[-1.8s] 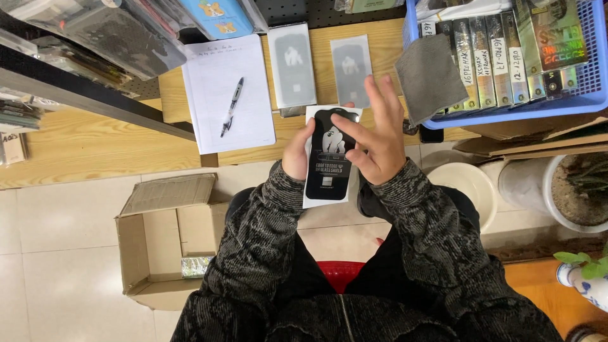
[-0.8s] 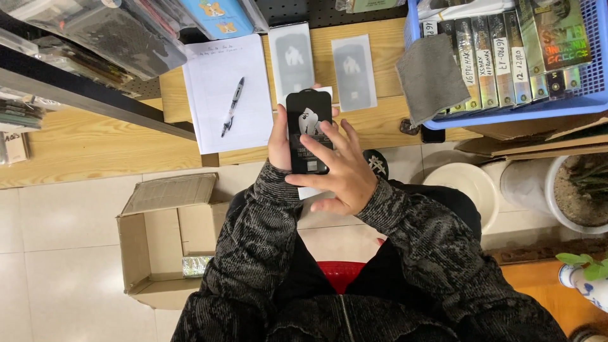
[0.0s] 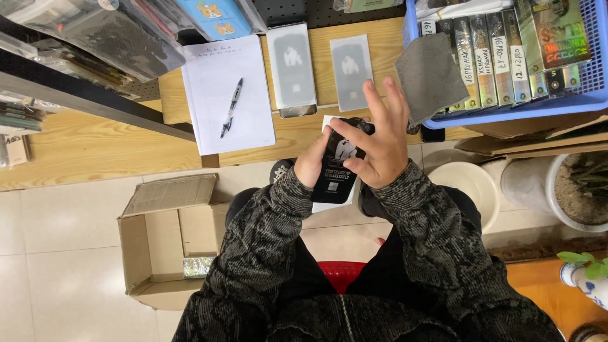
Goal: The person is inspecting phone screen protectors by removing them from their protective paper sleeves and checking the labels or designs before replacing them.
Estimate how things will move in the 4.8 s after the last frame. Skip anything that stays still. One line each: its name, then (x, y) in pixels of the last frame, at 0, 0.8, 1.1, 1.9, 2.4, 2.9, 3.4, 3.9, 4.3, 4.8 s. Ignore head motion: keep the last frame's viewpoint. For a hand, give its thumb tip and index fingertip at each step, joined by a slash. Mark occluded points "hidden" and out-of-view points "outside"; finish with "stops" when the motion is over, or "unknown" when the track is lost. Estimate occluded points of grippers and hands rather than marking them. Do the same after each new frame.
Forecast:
black glass screen protector: (338, 161) (337, 157) (329, 152) (313, 140) (282, 127) (280, 119) (278, 121) (276, 121) (287, 123) (306, 128)
white paper sleeve: (328, 204) (324, 203) (327, 198) (328, 186) (305, 169) (296, 159) (298, 164) (297, 163) (295, 163) (291, 143)
left hand: (325, 128)/(355, 126) (317, 119)/(353, 117) (308, 120)/(345, 115) (279, 106)/(315, 91) (244, 105)/(280, 84) (240, 103)/(250, 79) (235, 102)/(254, 77) (234, 101)/(253, 77) (247, 101)/(260, 80) (280, 100)/(284, 81)
right hand: (345, 168)/(331, 122) (341, 161)/(334, 111) (344, 149)/(345, 101) (348, 148)/(332, 106) (335, 172)/(306, 137) (317, 206)/(298, 161) (329, 183)/(312, 143) (327, 186)/(314, 142) (321, 203)/(303, 165) (323, 203)/(302, 169)

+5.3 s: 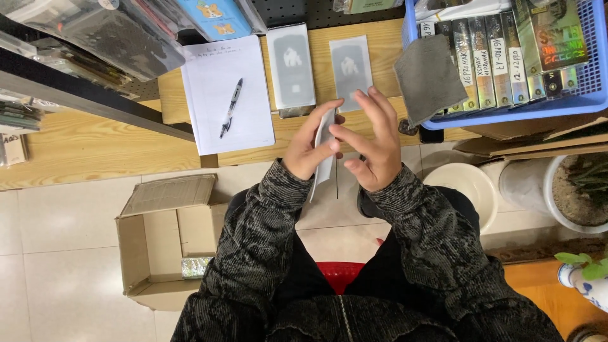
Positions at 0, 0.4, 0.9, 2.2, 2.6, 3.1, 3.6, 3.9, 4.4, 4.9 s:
black glass screen protector: (337, 154) (340, 142) (351, 142) (363, 139) (361, 140) (360, 142) (360, 140) (365, 134) (416, 101) (395, 107)
white paper sleeve: (322, 152) (327, 135) (318, 133) (318, 139) (319, 139) (319, 139) (320, 139) (321, 137) (334, 124) (343, 131)
left hand: (340, 140)/(338, 96) (357, 152)/(333, 93) (326, 128)/(320, 89) (331, 125)/(330, 102) (332, 122)/(332, 109) (334, 121)/(332, 109) (331, 120)/(331, 109) (317, 116)/(323, 104) (333, 126)/(340, 116) (337, 129)/(343, 123)
right hand: (348, 166)/(329, 127) (351, 139)/(353, 96) (369, 119)/(353, 92) (399, 97)/(359, 126) (400, 102)/(347, 118) (395, 112)/(337, 114) (392, 106)/(340, 115) (403, 99)/(344, 115) (474, 91)/(453, 63) (425, 98)/(437, 75)

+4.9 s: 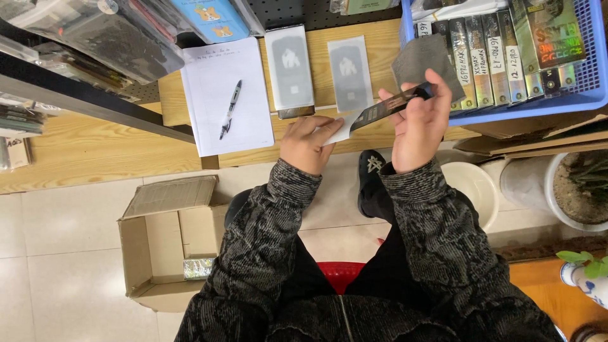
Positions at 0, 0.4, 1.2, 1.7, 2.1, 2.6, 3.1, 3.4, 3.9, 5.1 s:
black glass screen protector: (391, 106) (348, 113) hidden hidden hidden hidden hidden hidden hidden hidden
white paper sleeve: (340, 131) (340, 149) (338, 153) (321, 139) (308, 138) (332, 114) (358, 132) (364, 148) (340, 163) (317, 114)
left hand: (335, 130)/(341, 123) (349, 134)/(343, 127) (351, 134)/(341, 131) (323, 116)/(317, 111) (273, 105)/(284, 109) (330, 118)/(328, 132) (350, 139)/(339, 148) (362, 170)/(353, 168) (338, 130)/(340, 135) (316, 118)/(313, 113)
right hand: (421, 97)/(433, 75) (360, 117)/(357, 99) (349, 133)/(350, 126) (325, 144)/(333, 111) (316, 170)/(319, 186) (321, 147)/(320, 161) (358, 119)/(350, 134) (382, 104)/(373, 124) (357, 115)/(358, 136) (330, 135)/(332, 160)

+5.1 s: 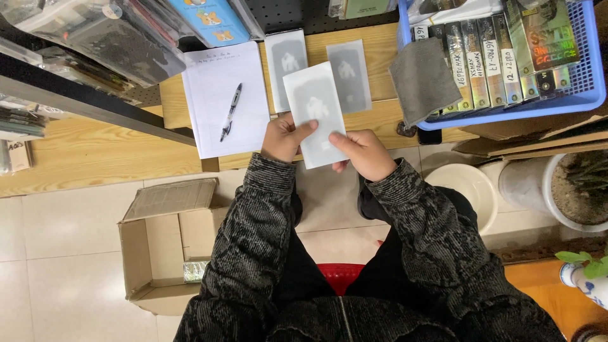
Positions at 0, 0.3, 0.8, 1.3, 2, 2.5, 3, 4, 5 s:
black glass screen protector: hidden hidden hidden hidden hidden hidden hidden (302, 80) (411, 109)
white paper sleeve: (316, 115) (302, 105) (290, 71) (292, 69) (281, 76) (286, 65) stops
white paper sleeve: (350, 76) (350, 76) (350, 76) (350, 76) (350, 81) (303, 118) (309, 135) (316, 135) (371, 200)
black glass screen protector: hidden hidden hidden hidden hidden hidden hidden (302, 80) (411, 109)
left hand: (316, 119)/(313, 115) (300, 107)/(295, 105) (280, 78)/(268, 69) (287, 80)/(278, 79) (301, 101)/(294, 94) (280, 104)/(299, 90) (302, 103)/(327, 97) (309, 110)/(331, 97) (366, 185)/(401, 181)
right hand: (330, 136)/(331, 160) (322, 140)/(323, 159) (322, 150)/(325, 159) (358, 104)/(373, 113) (359, 101)/(361, 106) (330, 146)/(331, 147) (315, 174)/(323, 188) (313, 162)/(312, 164) (469, 79)/(428, 55)

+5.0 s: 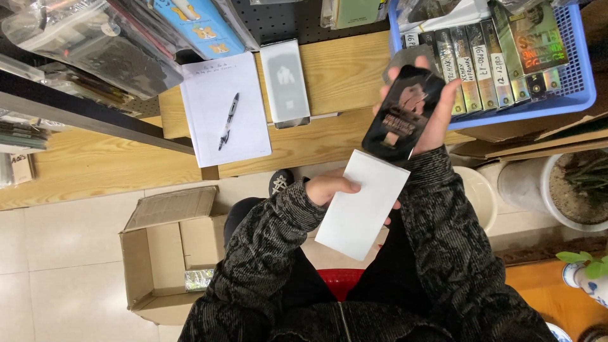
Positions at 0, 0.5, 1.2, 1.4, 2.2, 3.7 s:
black glass screen protector: (403, 114) (361, 143) (342, 163) (331, 157) (303, 144) (303, 141)
white paper sleeve: (362, 204) (345, 204) (337, 210) (330, 204) (302, 194) (296, 193)
black glass screen protector: (403, 114) (361, 143) (342, 163) (331, 157) (303, 144) (303, 141)
left hand: (360, 190)/(395, 185) (331, 133)/(382, 147) (318, 127)/(364, 133) (304, 121)/(350, 123) (269, 113)/(310, 93) (274, 112)/(309, 96)
right hand: (457, 84)/(417, 62) (395, 97)/(366, 84) (371, 130)/(352, 94) (355, 145)/(349, 98) (309, 209)/(287, 172) (315, 220)/(290, 181)

